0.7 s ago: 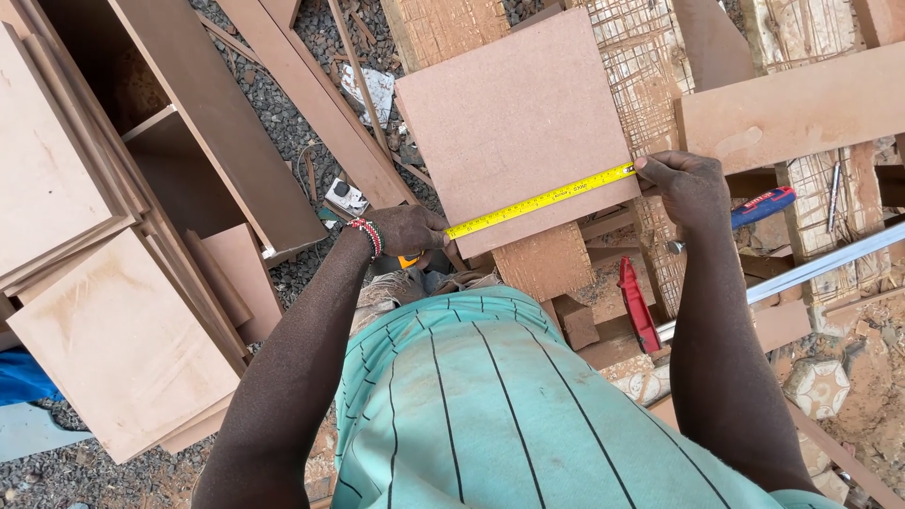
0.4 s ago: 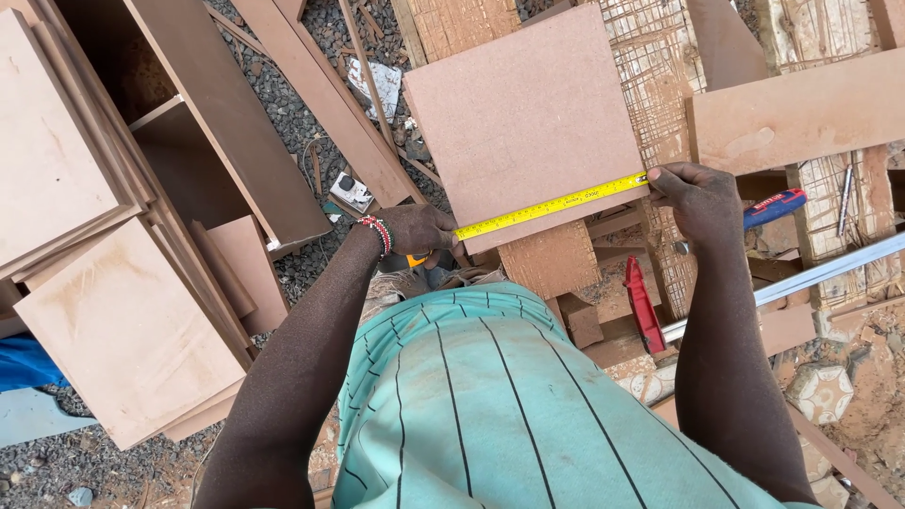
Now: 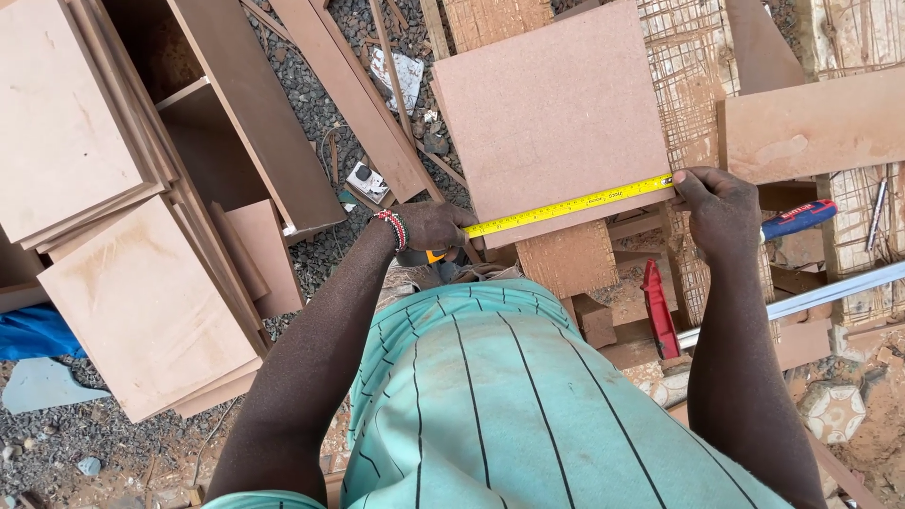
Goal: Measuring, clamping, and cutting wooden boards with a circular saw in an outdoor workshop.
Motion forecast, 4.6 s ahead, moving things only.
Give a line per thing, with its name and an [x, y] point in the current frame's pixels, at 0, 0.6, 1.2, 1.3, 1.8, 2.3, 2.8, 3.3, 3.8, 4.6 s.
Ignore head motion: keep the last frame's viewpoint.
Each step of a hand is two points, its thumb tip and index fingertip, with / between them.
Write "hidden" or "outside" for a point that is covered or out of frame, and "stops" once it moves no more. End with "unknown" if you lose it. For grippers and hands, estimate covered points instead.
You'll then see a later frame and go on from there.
yellow and black tape measure: [436, 252] [438, 254] [437, 255] [437, 255] [434, 253] [435, 252] [436, 248] [482, 223] [536, 186] [695, 46]
left hand: [467, 240]/[477, 246] [466, 242]/[481, 246] [466, 243]/[478, 247] [466, 243]/[480, 246] [463, 243]/[479, 242] [464, 242]/[480, 231] [463, 243]/[463, 241] [517, 228]/[510, 188] [546, 131]/[515, 120] [306, 201]/[342, 205]
right hand: [679, 173]/[673, 176] [680, 173]/[674, 176] [679, 174]/[674, 178] [679, 174]/[673, 178] [687, 171]/[672, 174] [702, 165]/[675, 174] [693, 177]/[689, 170] [692, 165]/[673, 150] [500, 217]/[528, 148] [697, 56]/[719, 34]

